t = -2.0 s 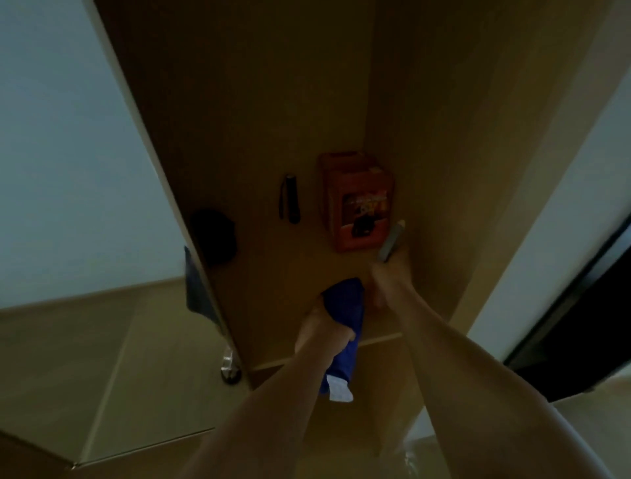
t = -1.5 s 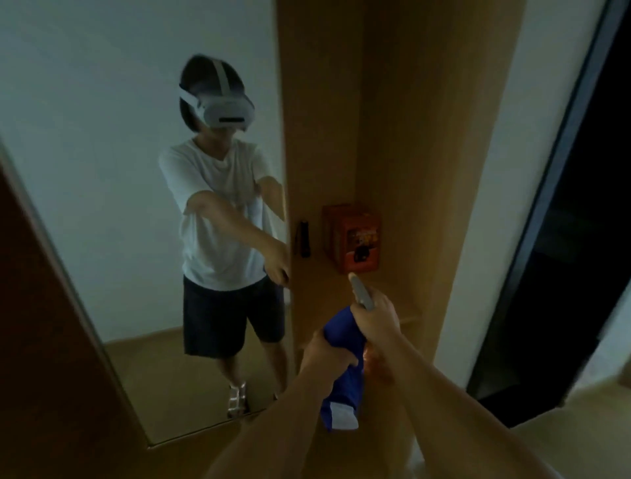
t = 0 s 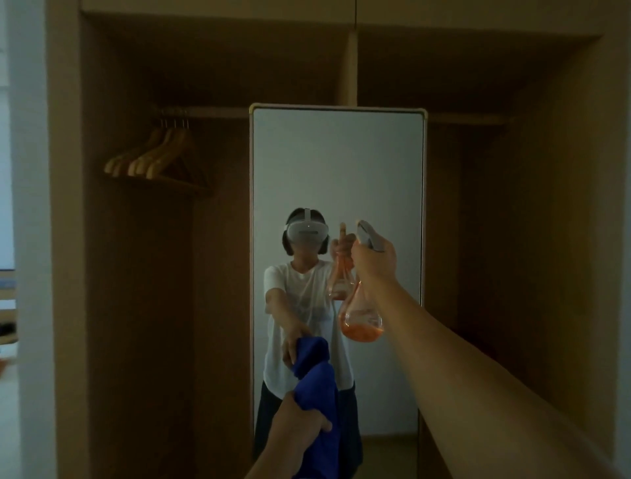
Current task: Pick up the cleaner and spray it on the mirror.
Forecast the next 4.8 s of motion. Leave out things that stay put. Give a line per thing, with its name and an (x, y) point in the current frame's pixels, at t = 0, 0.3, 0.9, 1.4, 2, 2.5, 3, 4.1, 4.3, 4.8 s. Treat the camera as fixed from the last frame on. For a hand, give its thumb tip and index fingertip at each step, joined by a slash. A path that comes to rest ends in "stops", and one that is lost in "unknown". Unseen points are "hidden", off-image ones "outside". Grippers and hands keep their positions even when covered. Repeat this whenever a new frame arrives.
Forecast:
orange spray bottle with grey nozzle: (362, 291) (350, 293) (352, 431) outside outside outside (407, 395) (523, 455) (522, 453) (513, 432)
blue towel with white tag: (317, 415) (312, 410) outside outside outside outside outside outside outside outside
left hand: (330, 422)/(301, 393) (325, 423)/(296, 394) outside/(276, 451) outside outside outside outside/(307, 461) outside outside outside
right hand: (353, 244)/(347, 247) (339, 247)/(330, 250) (328, 380)/(326, 377) outside outside outside (393, 346)/(390, 340) (513, 446)/(522, 443) (511, 443)/(518, 442) (513, 431)/(514, 429)

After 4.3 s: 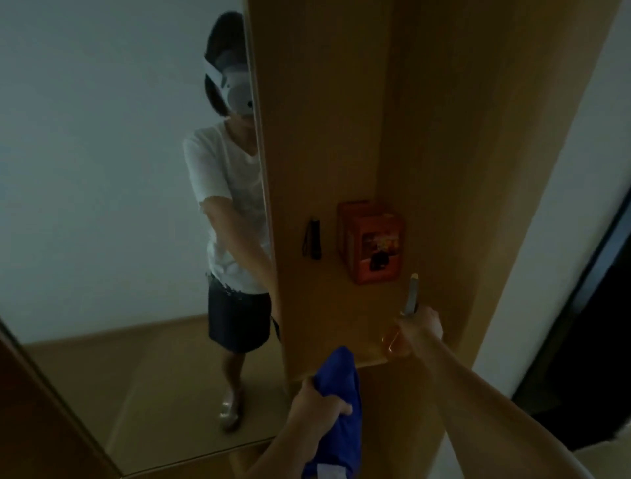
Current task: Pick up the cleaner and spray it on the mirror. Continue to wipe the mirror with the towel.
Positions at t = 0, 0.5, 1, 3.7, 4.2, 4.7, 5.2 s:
orange spray bottle with grey nozzle: (402, 324) (400, 302) stops
blue towel with white tag: (337, 413) (350, 383) (379, 414) outside outside outside outside
left hand: (352, 400)/(320, 378) (362, 370)/(330, 355) (389, 400)/(362, 373) outside outside outside outside
right hand: (394, 314)/(403, 312) (401, 301)/(404, 298) (379, 348)/(359, 381) outside unknown

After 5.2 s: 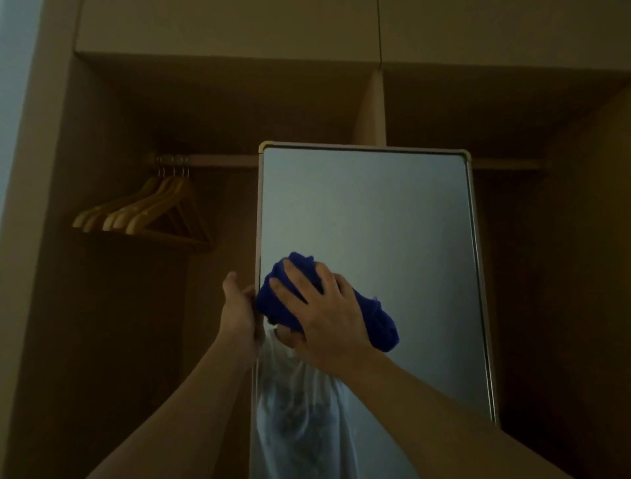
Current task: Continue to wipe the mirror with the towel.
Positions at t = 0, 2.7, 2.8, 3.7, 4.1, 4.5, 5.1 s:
blue towel with white tag: (323, 304) (408, 350) (375, 391) (302, 416) outside (385, 406) outside
left hand: (239, 271)/(270, 280) (245, 283)/(249, 297) (243, 287)/(255, 300) (246, 413)/(262, 405) (250, 409)/(264, 422) (246, 407)/(263, 424) (240, 409)/(253, 427)
right hand: (288, 331)/(278, 278) (380, 364)/(391, 313) (351, 417)/(351, 362) (289, 439)/(265, 402) outside (374, 428)/(345, 391) outside

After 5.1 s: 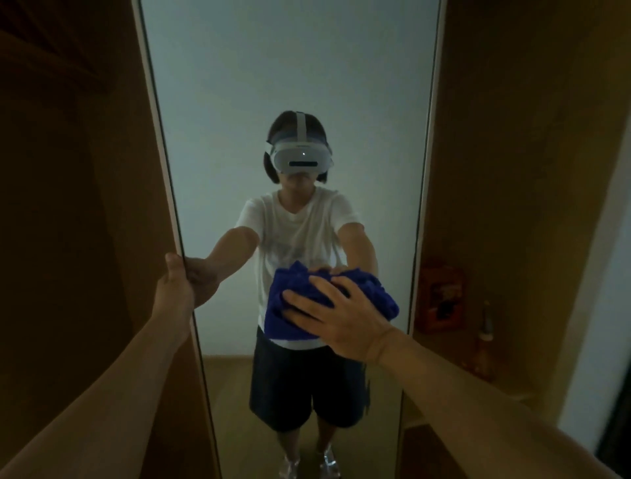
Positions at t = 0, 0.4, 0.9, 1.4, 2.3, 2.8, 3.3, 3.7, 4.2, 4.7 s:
blue towel with white tag: (327, 302) (373, 209) (365, 296) (367, 308) (329, 412) (333, 391) (248, 432) outside outside (334, 477)
left hand: (167, 253)/(189, 271) (165, 253)/(189, 272) (163, 259)/(194, 274) (185, 376)/(208, 394) (192, 416)/(213, 424) (197, 443)/(219, 470) (202, 433)/(220, 418) (208, 440)/(229, 430) (201, 442)/(228, 474) (199, 441)/(221, 445)
right hand: (318, 320)/(287, 299) (352, 219)/(363, 174) (345, 305)/(360, 270) (348, 312)/(363, 276) (313, 418)/(320, 388) (314, 391)/(321, 366) (235, 449)/(218, 425) outside outside outside/(317, 457)

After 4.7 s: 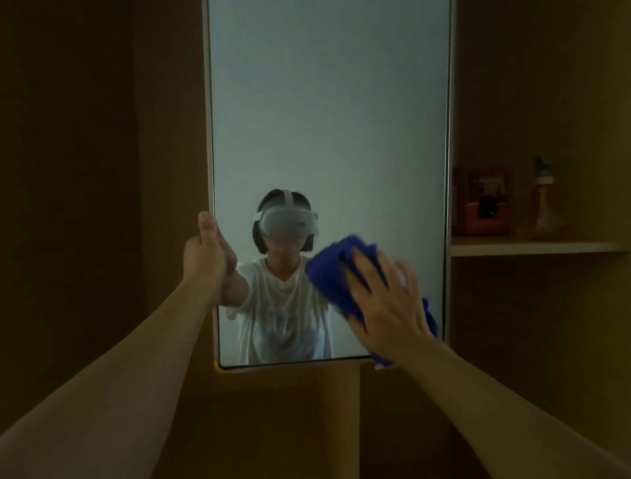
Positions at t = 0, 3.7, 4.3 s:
blue towel with white tag: (367, 294) (318, 319) (281, 268)
left hand: (201, 210)/(225, 241) (290, 293)/(281, 265) (242, 217)/(257, 222)
right hand: (345, 310)/(345, 259) (326, 299)/(326, 277) (262, 241)/(287, 200)

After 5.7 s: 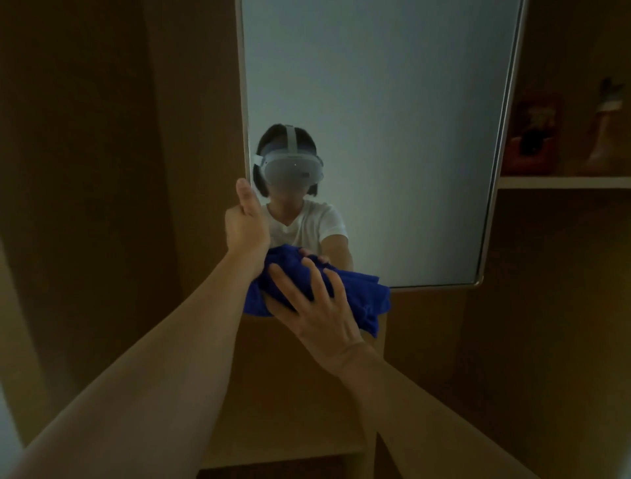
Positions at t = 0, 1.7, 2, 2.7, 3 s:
blue towel with white tag: (315, 291) (409, 322) (409, 329) (345, 353) (274, 354)
right hand: (289, 312)/(264, 283) (452, 288)/(414, 285) (449, 284)/(421, 285) (384, 307)/(353, 306) (292, 294)/(263, 300)

